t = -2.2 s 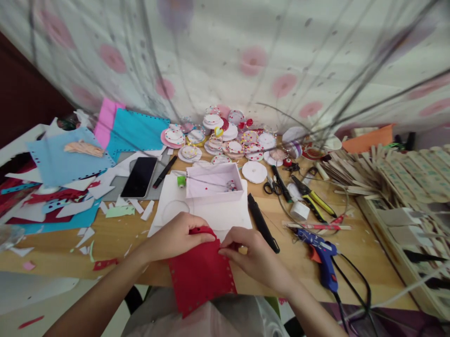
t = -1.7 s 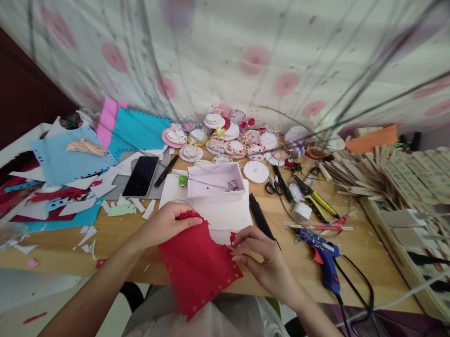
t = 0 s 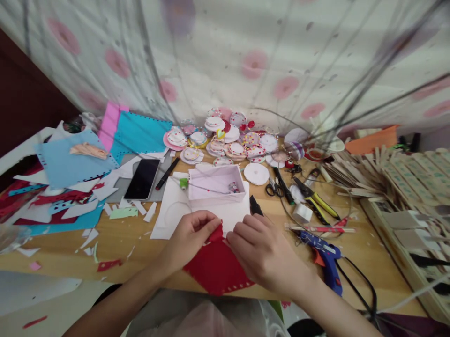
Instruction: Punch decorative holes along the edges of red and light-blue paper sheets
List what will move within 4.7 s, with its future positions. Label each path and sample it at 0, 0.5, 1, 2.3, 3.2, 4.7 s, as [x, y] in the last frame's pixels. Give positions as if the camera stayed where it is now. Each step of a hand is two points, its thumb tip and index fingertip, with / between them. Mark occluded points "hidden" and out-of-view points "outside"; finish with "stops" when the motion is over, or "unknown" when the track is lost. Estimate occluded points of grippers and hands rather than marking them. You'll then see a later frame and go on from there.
red paper sheet with punched edges: [217, 268] [253, 273] [219, 254] [209, 274] [206, 272] [184, 211]
small green hole punch: [184, 183] [184, 183] [184, 183] [195, 188] [231, 227] [219, 227]
shallow white box: [217, 184] [217, 184] [217, 184] [209, 222] [232, 215] [232, 215]
torn red paper scrap: [217, 232] [148, 227] [132, 222] stops
left hand: [223, 220]/[219, 232] [149, 219]/[149, 211] [188, 238]/[195, 237] [179, 266]/[197, 259] [201, 233]/[203, 231] [186, 259]/[205, 225]
right hand: [234, 242]/[235, 253] [283, 260]/[271, 259] [259, 220]/[249, 224] [192, 195]/[191, 188] [231, 240]/[227, 230] [215, 230]/[221, 218]

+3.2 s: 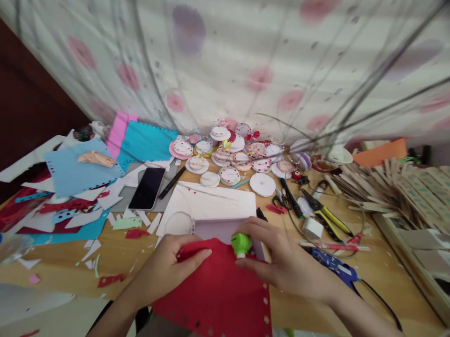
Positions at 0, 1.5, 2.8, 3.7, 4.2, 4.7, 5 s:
red paper sheet with punched edges: [214, 295] [191, 226] [197, 223] [205, 222] [209, 222] [207, 222] [208, 218]
small green hole punch: [241, 244] [228, 244] [230, 255] [227, 262] [227, 261] [227, 258] [229, 256]
left hand: [209, 250]/[211, 247] [196, 284]/[212, 241] [209, 253]/[203, 279] unknown
right hand: [242, 259]/[237, 248] [224, 247]/[230, 234] [229, 257]/[225, 252] [225, 268]/[223, 257] [223, 265]/[215, 263] [225, 256]/[216, 258] [226, 255]/[217, 256]

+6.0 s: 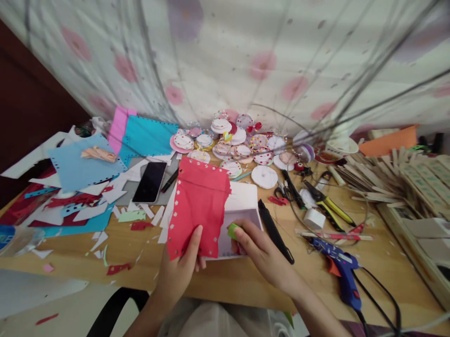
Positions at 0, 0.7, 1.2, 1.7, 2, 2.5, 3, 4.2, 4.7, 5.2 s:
red paper sheet with punched edges: [199, 206] [216, 210] [218, 210] [217, 213] [203, 206] [201, 212] hidden [215, 217] [211, 222] [210, 244]
small green hole punch: [233, 231] [237, 229] [236, 235] [238, 233] [241, 229] [237, 226] [237, 226] [239, 227] [239, 231] [235, 241]
left hand: [201, 227]/[200, 258] [214, 245]/[224, 244] [217, 239]/[219, 266] [221, 241]/[221, 264] [207, 230]/[208, 257] [206, 244]/[208, 248] unknown
right hand: [236, 229]/[233, 239] [234, 231]/[231, 230] [235, 235]/[227, 232] [235, 230]/[227, 229] [235, 236]/[230, 228] [235, 230]/[235, 229] [233, 230]/[233, 229] [237, 231]/[234, 227] [234, 237]/[231, 232] [232, 247]/[232, 243]

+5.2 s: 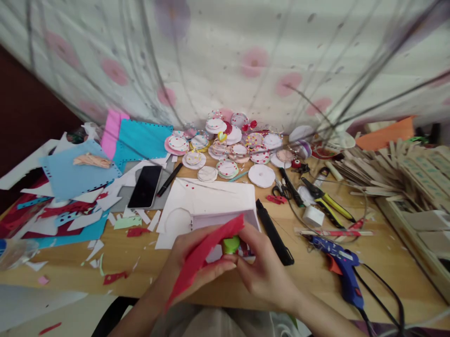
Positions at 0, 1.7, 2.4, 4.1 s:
red paper sheet with punched edges: [204, 251] [192, 233] hidden [209, 236]
small green hole punch: [231, 246] [231, 236] [229, 242] [225, 241]
left hand: [232, 264]/[230, 229] [200, 243]/[202, 247] unknown
right hand: [227, 252]/[227, 249] [231, 241]/[229, 226] [221, 254]/[225, 239] [223, 251]/[219, 245]

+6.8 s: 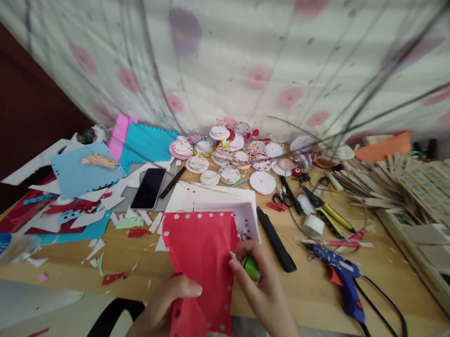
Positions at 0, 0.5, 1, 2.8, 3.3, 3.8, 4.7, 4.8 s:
red paper sheet with punched edges: [202, 267] [204, 273] [207, 227] [178, 248] hidden hidden [153, 240] [150, 244]
small green hole punch: [250, 268] [261, 268] [250, 262] [230, 251] [230, 245] [230, 224] [234, 237] [236, 244]
left hand: [197, 276]/[203, 268] [194, 252]/[191, 249] [216, 287]/[222, 268] [219, 254]/[211, 267] unknown
right hand: [232, 261]/[236, 260] [244, 260]/[244, 256] [245, 237]/[245, 239] [228, 259]/[225, 245] [230, 251]/[225, 246] [229, 229]/[228, 225] [228, 245]/[230, 231] [233, 252]/[233, 236]

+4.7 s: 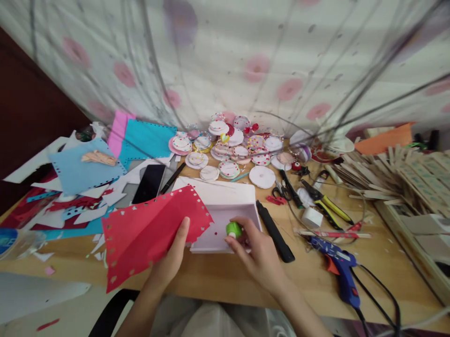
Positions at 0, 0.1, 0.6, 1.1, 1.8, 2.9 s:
red paper sheet with punched edges: [155, 234] [152, 237] [184, 225] [178, 231] [185, 234] hidden
small green hole punch: [233, 230] [236, 237] [244, 235] [229, 249] [231, 252] [251, 222]
left hand: [188, 218]/[177, 207] [186, 223]/[173, 211] [202, 247]/[207, 241] [190, 250]/[207, 242] [199, 252]/[210, 241] unknown
right hand: [227, 237]/[230, 225] [233, 243]/[233, 229] [243, 244]/[243, 228] [227, 259]/[228, 247] [231, 259]/[228, 249] [247, 227]/[249, 212]

